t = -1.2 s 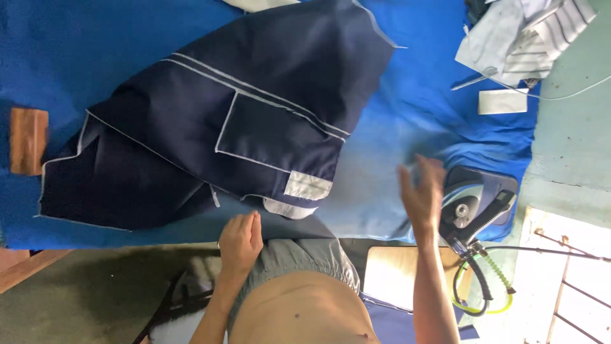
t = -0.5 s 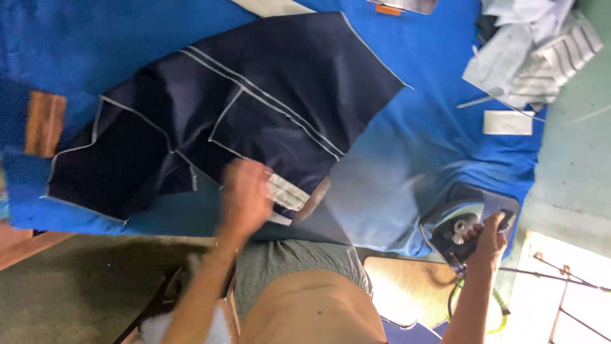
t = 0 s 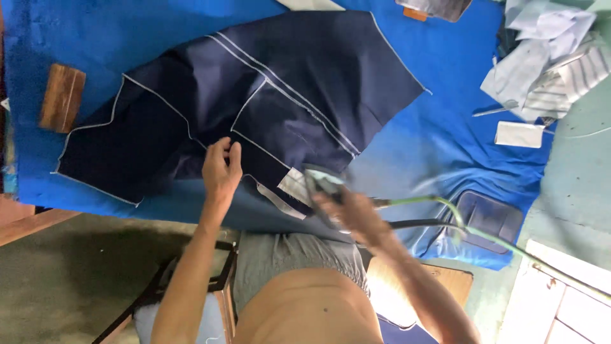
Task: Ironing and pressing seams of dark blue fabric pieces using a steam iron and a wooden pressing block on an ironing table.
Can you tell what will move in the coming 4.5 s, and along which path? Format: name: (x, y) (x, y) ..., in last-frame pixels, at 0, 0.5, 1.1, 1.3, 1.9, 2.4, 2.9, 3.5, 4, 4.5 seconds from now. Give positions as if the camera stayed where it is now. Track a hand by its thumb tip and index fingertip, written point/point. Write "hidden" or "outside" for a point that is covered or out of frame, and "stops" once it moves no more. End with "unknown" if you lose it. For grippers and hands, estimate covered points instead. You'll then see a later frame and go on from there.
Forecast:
steam iron: (331, 199) (272, 167) (256, 175) (260, 177) (308, 182) (330, 175) (367, 223) (419, 211) stops
dark blue fabric piece: (243, 115) (233, 113) (223, 118) (227, 118) (239, 108) (241, 113) (246, 111) (211, 169) (52, 181) (198, 149)
left hand: (241, 145)/(232, 141) (242, 130)/(244, 134) (206, 131)/(217, 135) (210, 137)/(220, 142) (265, 139)/(253, 135) (261, 137)/(253, 135) (264, 192)/(262, 192) (190, 295)/(188, 274) outside (294, 110)/(293, 94)
right hand: (330, 205)/(340, 197) (246, 150)/(272, 163) (219, 176)/(254, 174) (225, 180)/(260, 182) (284, 190)/(307, 198) (332, 144)/(336, 173) (375, 195)/(376, 224) (304, 151)/(298, 113) (60, 206)/(24, 169) (358, 231)/(371, 226)

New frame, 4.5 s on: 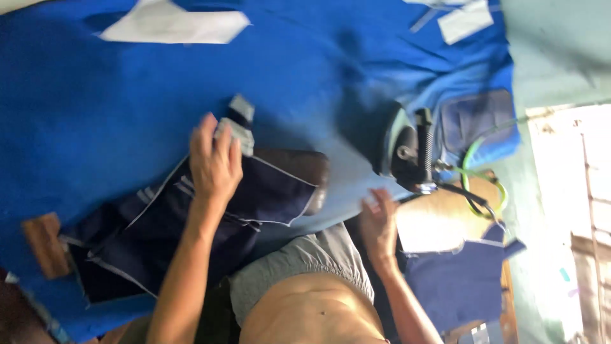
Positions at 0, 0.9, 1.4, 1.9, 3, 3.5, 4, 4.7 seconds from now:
steam iron: (409, 151) (348, 183) (287, 171) (308, 183) (369, 207) (338, 184) (282, 178) (288, 191)
dark blue fabric piece: (181, 225) (192, 220) (183, 220) (181, 223) (193, 223) (203, 208) (192, 209) (194, 210)
left hand: (239, 141)/(228, 128) (263, 176)/(268, 157) (247, 163)/(251, 146) (247, 163)/(252, 146) (290, 182)/(296, 163) (277, 150)/(270, 129) (228, 171)/(220, 152) (228, 170)/(221, 152)
right hand: (363, 202)/(373, 191) (338, 193)/(355, 183) (259, 160)/(285, 165) (295, 166)/(310, 174) (351, 216)/(367, 214) (328, 202)/(345, 188) (254, 171)/(278, 176) (261, 201)/(289, 198)

